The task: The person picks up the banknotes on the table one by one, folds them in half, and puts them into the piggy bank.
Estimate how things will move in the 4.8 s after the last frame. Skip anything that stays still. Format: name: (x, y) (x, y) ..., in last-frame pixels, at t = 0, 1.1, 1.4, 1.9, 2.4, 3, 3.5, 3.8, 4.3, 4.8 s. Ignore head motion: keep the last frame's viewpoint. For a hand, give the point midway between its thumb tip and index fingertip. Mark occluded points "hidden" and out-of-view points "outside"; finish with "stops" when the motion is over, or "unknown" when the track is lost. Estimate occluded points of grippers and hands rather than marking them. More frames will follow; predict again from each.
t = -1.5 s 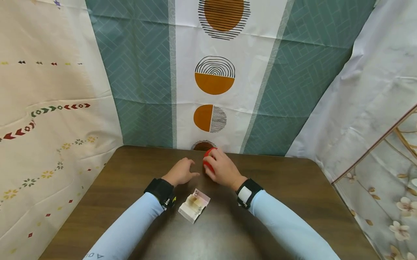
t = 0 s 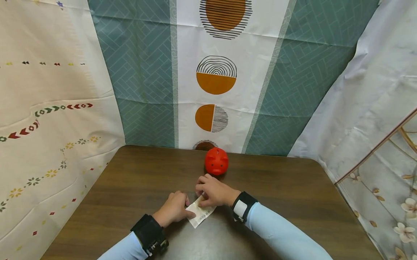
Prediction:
20 yuan banknote: (200, 211) (207, 180) (218, 174) (228, 175) (230, 178) (230, 177) (227, 180) (226, 177) (226, 177) (225, 174)
left hand: (189, 213) (192, 179) (199, 175) (206, 175) (207, 176) (206, 177) (206, 176) (204, 168) (202, 173) (201, 172)
right hand: (197, 202) (215, 180) (229, 176) (244, 178) (248, 183) (248, 182) (246, 177) (245, 171) (244, 178) (245, 179)

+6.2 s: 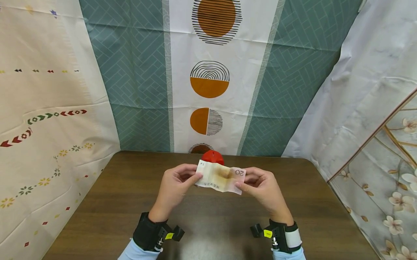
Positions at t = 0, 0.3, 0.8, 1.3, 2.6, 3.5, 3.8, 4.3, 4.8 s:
20 yuan banknote: (220, 178) (220, 186) (221, 193) (224, 176) (215, 181) (215, 190) (214, 191) (216, 195) (216, 195)
left hand: (199, 173) (204, 177) (208, 180) (204, 172) (207, 179) (207, 181) (207, 182) (212, 187) (212, 186)
right hand: (236, 179) (231, 184) (227, 185) (233, 170) (221, 179) (221, 183) (221, 184) (216, 187) (215, 188)

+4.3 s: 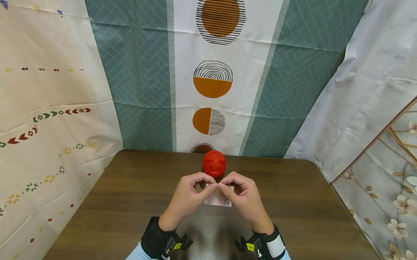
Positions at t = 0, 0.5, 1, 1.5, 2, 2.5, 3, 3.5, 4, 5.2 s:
20 yuan banknote: (218, 195) (219, 195) (218, 195) (217, 193) (216, 192) (217, 191) (216, 192) (216, 194) (216, 196) (221, 184)
left hand: (215, 186) (215, 186) (212, 186) (211, 184) (209, 183) (207, 181) (209, 182) (211, 185) (212, 187) (216, 183)
right hand: (218, 187) (218, 187) (219, 187) (221, 186) (225, 185) (227, 184) (227, 184) (225, 186) (220, 188) (219, 179)

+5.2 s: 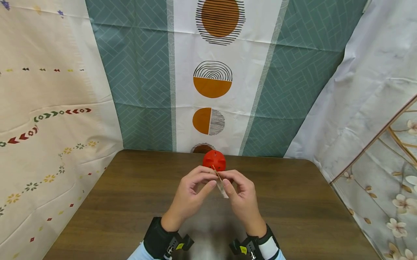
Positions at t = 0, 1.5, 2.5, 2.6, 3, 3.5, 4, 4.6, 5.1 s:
20 yuan banknote: (220, 183) (217, 191) (219, 190) (219, 189) (218, 192) (219, 193) (218, 194) (218, 192) (218, 190)
right hand: (218, 178) (220, 184) (227, 181) (227, 181) (221, 184) (219, 185) (218, 186) (221, 184) (226, 180)

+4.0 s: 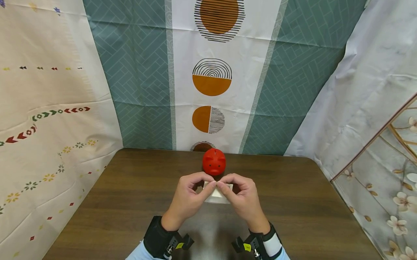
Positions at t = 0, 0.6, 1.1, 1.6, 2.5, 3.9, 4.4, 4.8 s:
20 yuan banknote: (218, 193) (217, 191) (218, 188) (213, 184) (218, 175) (218, 188) (218, 187) (217, 184)
left hand: (214, 185) (210, 182) (207, 179) (204, 174) (209, 179) (215, 185) (214, 185) (210, 182)
right hand: (217, 185) (221, 183) (225, 179) (225, 177) (224, 180) (217, 186) (219, 186) (223, 183)

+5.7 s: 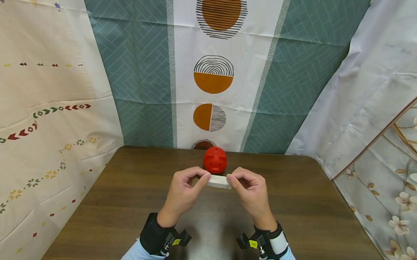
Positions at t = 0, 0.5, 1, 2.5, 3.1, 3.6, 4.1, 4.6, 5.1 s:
left hand: (209, 177) (212, 183) (215, 185) (211, 179) (209, 177) (212, 181) stops
right hand: (226, 179) (222, 183) (219, 185) (222, 181) (226, 176) (222, 180) (219, 183) stops

